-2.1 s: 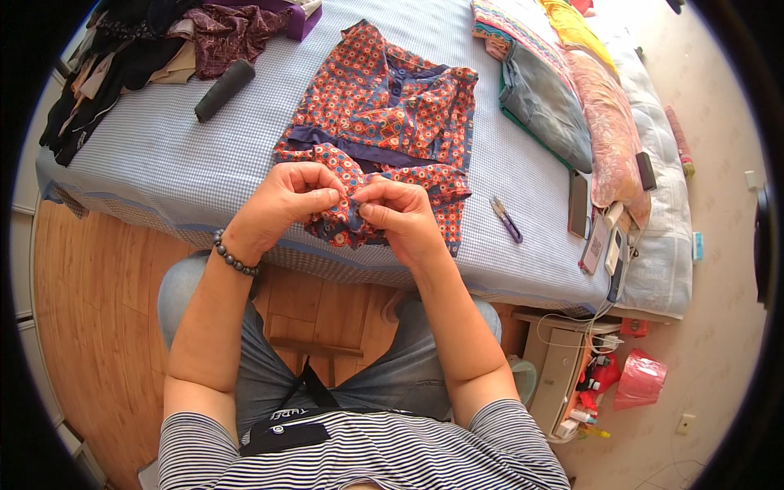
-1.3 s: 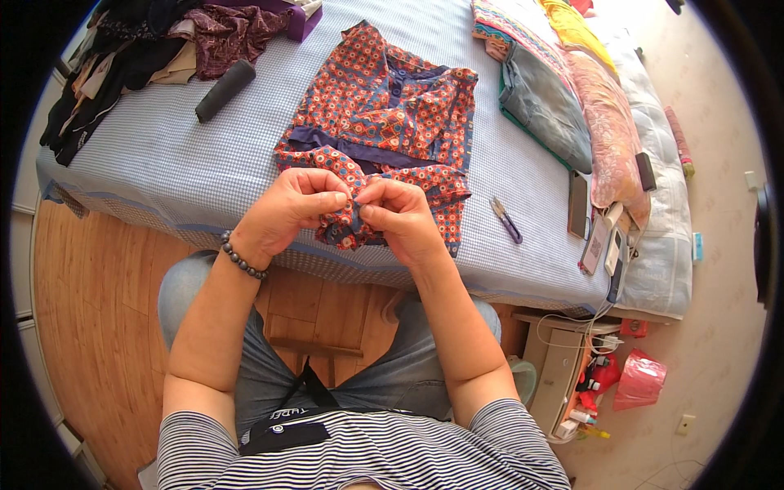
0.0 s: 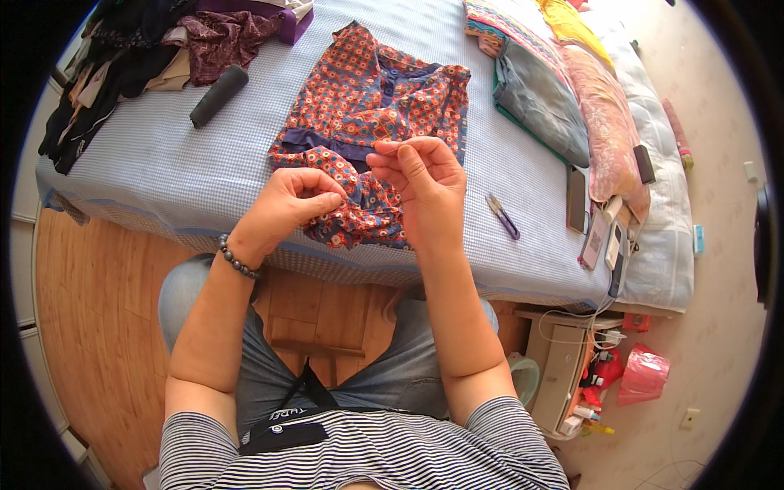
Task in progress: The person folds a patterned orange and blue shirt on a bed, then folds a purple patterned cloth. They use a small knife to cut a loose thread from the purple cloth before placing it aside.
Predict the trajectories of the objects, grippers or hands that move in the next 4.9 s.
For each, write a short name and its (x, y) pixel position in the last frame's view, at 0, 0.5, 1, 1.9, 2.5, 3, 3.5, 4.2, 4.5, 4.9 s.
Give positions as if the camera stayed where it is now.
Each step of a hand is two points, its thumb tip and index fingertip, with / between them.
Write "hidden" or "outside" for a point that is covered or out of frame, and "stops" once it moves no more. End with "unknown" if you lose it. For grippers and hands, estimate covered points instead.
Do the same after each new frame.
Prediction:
sewing needle with thread: (394, 147) (414, 140) (348, 186) hidden hidden hidden hidden hidden hidden hidden
left hand: (342, 200)/(342, 198) (341, 206)/(344, 204) (333, 178)/(332, 184) (317, 174)/(317, 167) (313, 168)/(320, 160) (318, 170)/(321, 164) (310, 170)/(319, 168) (364, 184)/(354, 184) (366, 187)/(359, 192) (357, 188)/(353, 198)
right hand: (409, 144)/(402, 146) (429, 142)/(424, 140) (354, 194)/(355, 187) (390, 184)/(391, 180) (412, 172)/(414, 172) (410, 181)/(413, 177) (388, 175)/(391, 174) (385, 191)/(385, 185) (382, 191)/(385, 189) (377, 196)/(378, 192)

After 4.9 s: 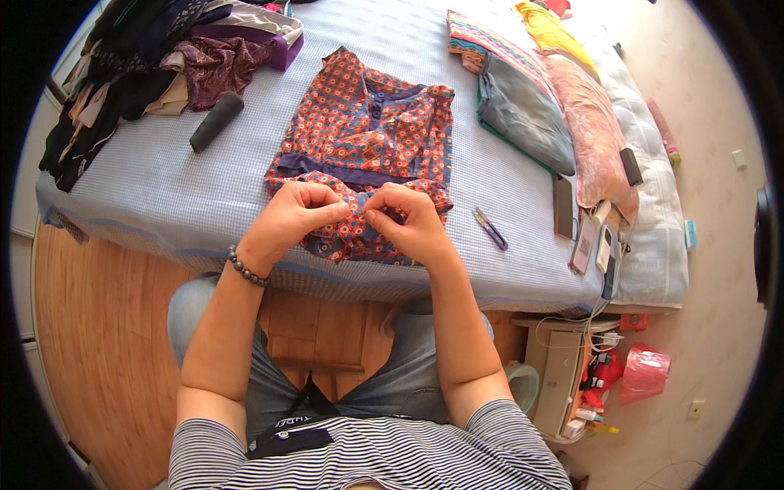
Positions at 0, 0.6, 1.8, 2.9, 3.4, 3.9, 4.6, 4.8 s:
sewing needle with thread: hidden hidden hidden hidden hidden hidden (440, 166) (418, 175)
left hand: (348, 208)/(344, 218) (331, 194)/(332, 207) (339, 211)/(334, 198) (323, 191)/(323, 184) (346, 209)/(345, 200) (345, 200)/(351, 190) (355, 209)/(355, 209) (346, 193)/(342, 195)
right hand: (367, 214)/(368, 211) (364, 211)/(368, 214) (430, 173)/(430, 177) (416, 179)/(418, 183) (365, 199)/(360, 196) (401, 197)/(396, 186) (449, 168)/(443, 153) (423, 176)/(421, 160)

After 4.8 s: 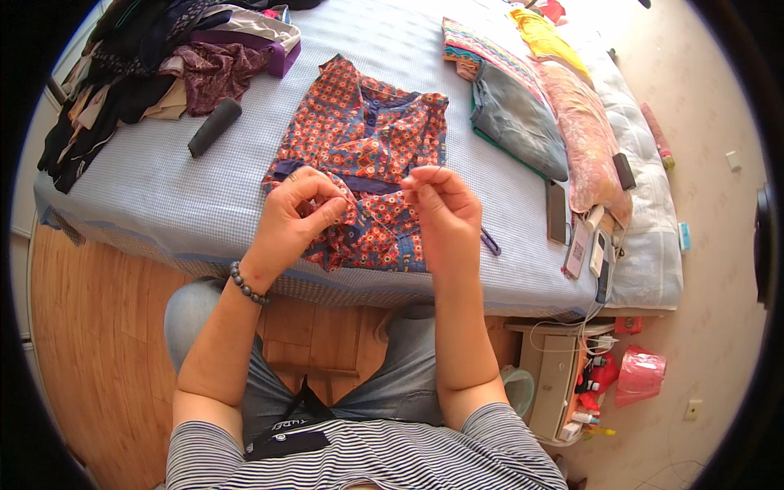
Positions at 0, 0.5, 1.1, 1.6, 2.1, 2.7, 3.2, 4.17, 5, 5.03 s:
sewing needle with thread: (413, 183) (364, 193) (359, 199) (358, 199) hidden hidden (363, 202) (328, 227) stops
left hand: (343, 199)/(339, 201) (334, 196)/(335, 196) (335, 203)/(336, 209) (338, 210)/(336, 217) (338, 212)/(335, 220) (335, 207)/(330, 217) (331, 209)/(326, 215) (320, 217)/(316, 219) (325, 222)/(322, 219) (325, 223)/(323, 220)
right hand: (418, 183)/(416, 168) (373, 196)/(374, 192) (368, 212)/(375, 209) (369, 216)/(375, 212) (355, 219)/(347, 211) (408, 202)/(415, 200) (380, 202)/(388, 209) (335, 234)/(336, 230) stops

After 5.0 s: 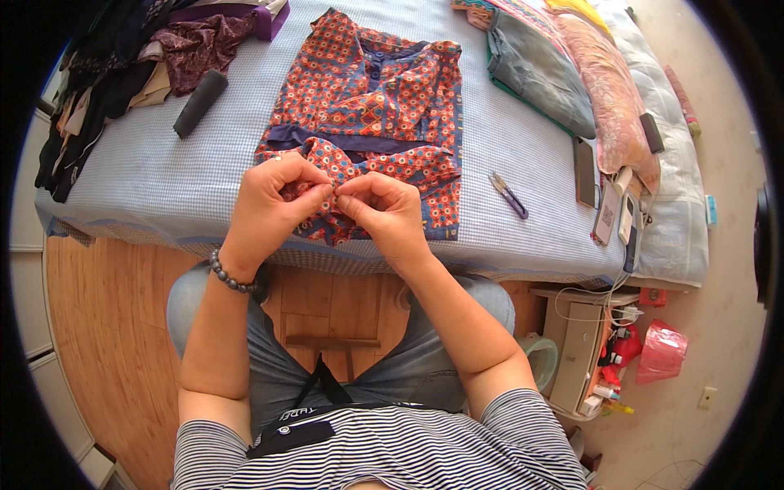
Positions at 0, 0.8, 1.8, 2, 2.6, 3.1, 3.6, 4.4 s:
sewing needle with thread: (336, 192) (346, 185) (342, 177) (334, 180) stops
right hand: (340, 198)/(340, 193) (350, 180)/(352, 183) (350, 172)/(351, 168) (344, 180)/(341, 175) (340, 187)/(338, 182) (340, 189)/(339, 183) (338, 190)/(339, 184) (335, 184)/(338, 171)

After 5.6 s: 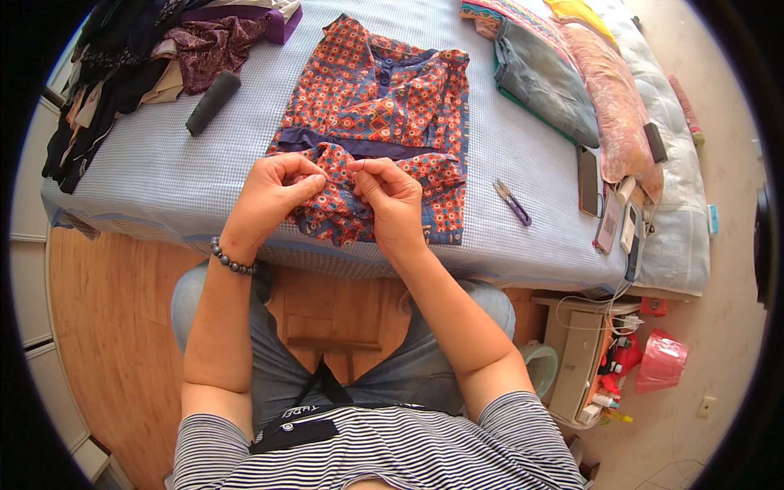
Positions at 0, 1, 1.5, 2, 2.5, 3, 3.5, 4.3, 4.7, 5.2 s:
sewing needle with thread: (352, 171) (328, 194) (330, 194) (342, 186) (338, 186) (399, 146) (386, 153) (330, 187) stops
left hand: (322, 180)/(322, 183) (315, 184)/(313, 184) (319, 180)/(314, 182) (331, 191)/(330, 191) (332, 199)/(330, 194) (331, 190)/(329, 191) (325, 186)/(323, 187) stops
right hand: (357, 172)/(352, 166) (334, 200)/(336, 198) (336, 199)/(338, 199) (339, 187)/(338, 180) (341, 184)/(341, 186) (408, 143)/(402, 144) (393, 150)/(394, 145) (340, 181)/(340, 181) stops

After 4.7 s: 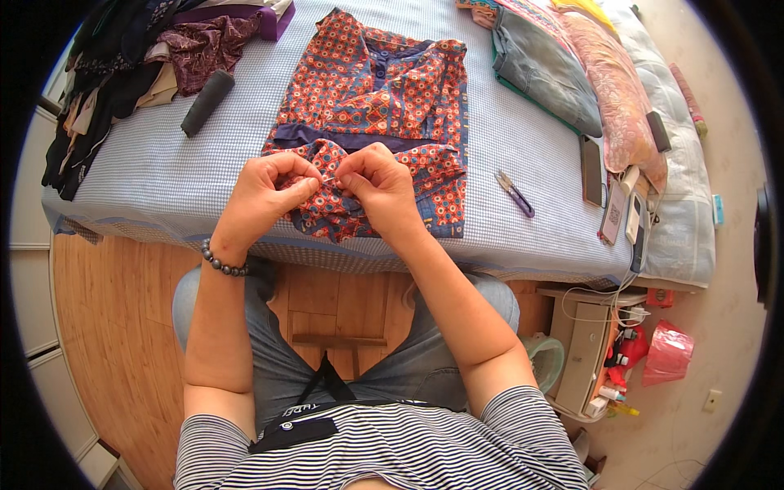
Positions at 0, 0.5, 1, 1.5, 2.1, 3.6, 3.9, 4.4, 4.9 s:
orange and blue patterned shirt: (370, 127) (370, 127) (370, 128) (369, 128) (368, 126) (368, 125) (365, 124) (362, 124) (350, 126)
sewing needle with thread: (331, 180) (329, 182) (330, 184) (333, 176) (393, 133) hidden hidden hidden hidden
left hand: (315, 183)/(315, 184) (316, 182)/(316, 182) (321, 181)/(324, 183) (327, 176)/(328, 179) (324, 170)/(322, 174) (319, 178)/(320, 179) (319, 177)/(321, 177) (336, 177)/(337, 180) (323, 181)/(327, 178)
right hand: (338, 176)/(339, 176) (335, 179)/(337, 178) (333, 183)/(336, 180) (332, 181)/(337, 164) (399, 130)/(398, 133) (347, 165)/(336, 155) (372, 152)/(368, 147) (395, 143)/(396, 141) (393, 157)/(382, 139)

